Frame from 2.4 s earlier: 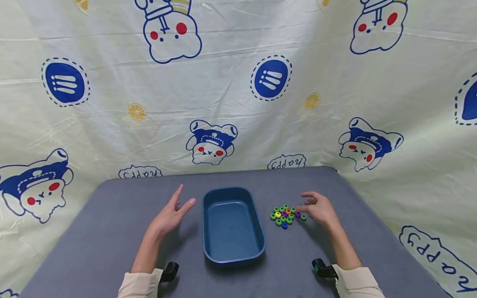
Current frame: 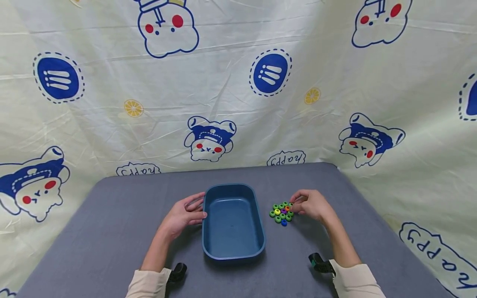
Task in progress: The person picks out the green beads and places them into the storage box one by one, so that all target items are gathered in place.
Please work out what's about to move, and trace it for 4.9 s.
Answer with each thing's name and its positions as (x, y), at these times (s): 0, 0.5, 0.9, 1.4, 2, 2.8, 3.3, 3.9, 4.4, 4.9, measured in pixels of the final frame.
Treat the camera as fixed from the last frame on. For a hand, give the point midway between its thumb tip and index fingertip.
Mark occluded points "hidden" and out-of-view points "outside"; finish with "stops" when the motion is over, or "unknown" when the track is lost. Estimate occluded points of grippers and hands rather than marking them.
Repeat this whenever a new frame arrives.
green bead: (291, 204) (269, 201) (255, 202) (248, 204) (248, 203) (247, 204) (246, 205) (245, 206) (246, 206) (249, 215)
right hand: (298, 206) (277, 202) (263, 203) (256, 204) stops

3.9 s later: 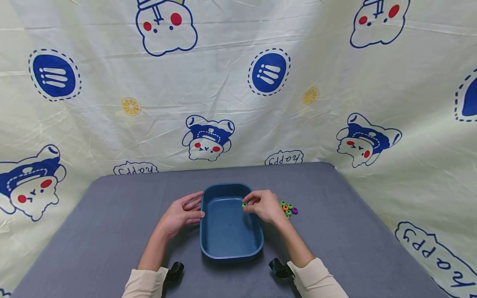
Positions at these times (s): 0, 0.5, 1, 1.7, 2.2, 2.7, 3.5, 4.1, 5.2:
green bead: (290, 205) (290, 205) (290, 205) (290, 205) (290, 205) (290, 205) (289, 206) (289, 205) (263, 195)
right hand: (252, 204) (251, 205) (252, 204) (270, 193) (288, 191) (296, 198) (297, 204) (297, 205) (271, 194)

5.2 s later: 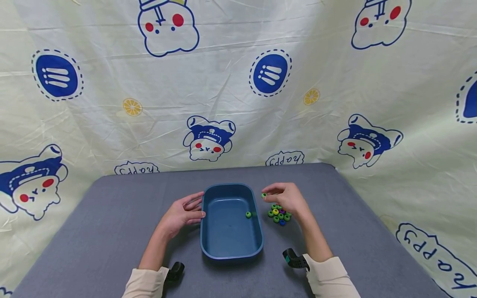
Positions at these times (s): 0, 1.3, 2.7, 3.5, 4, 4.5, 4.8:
green bead: (264, 195) (241, 207) (241, 218) stops
right hand: (272, 195) (250, 207) (250, 208) (266, 196) (279, 191) (287, 192) (290, 196)

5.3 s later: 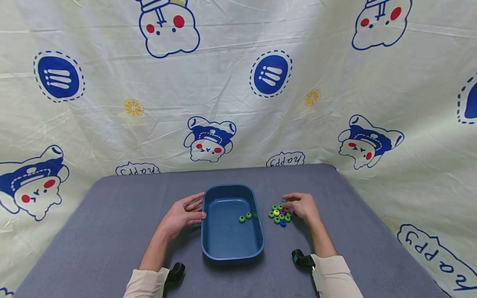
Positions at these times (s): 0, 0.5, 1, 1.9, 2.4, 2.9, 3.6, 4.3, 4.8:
green bead: (284, 204) (284, 204) (283, 204) (283, 202) (277, 195) (262, 193) (244, 202) (235, 209) (234, 212)
right hand: (291, 201) (290, 202) (290, 202) (291, 201) (285, 193) (270, 191) (252, 201) (243, 208) (242, 210)

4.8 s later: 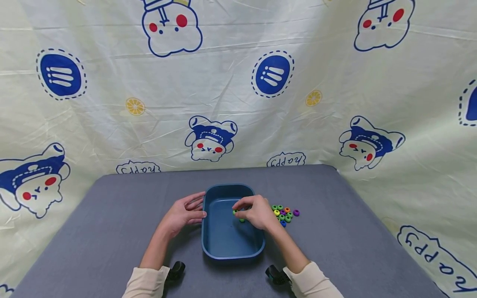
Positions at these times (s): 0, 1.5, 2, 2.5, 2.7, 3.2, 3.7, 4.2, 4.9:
right hand: (243, 210) (243, 211) (248, 206) (262, 197) (268, 196) (283, 197) (297, 205) (298, 211) (297, 213)

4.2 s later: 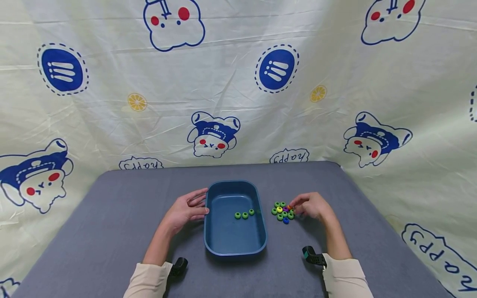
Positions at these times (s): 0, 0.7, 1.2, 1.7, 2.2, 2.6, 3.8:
green bead: (292, 212) (292, 212) (291, 211) (292, 211) (292, 211) (291, 211) (261, 200)
right hand: (301, 209) (300, 211) (300, 211) (299, 211) (299, 211) (299, 211) (268, 200)

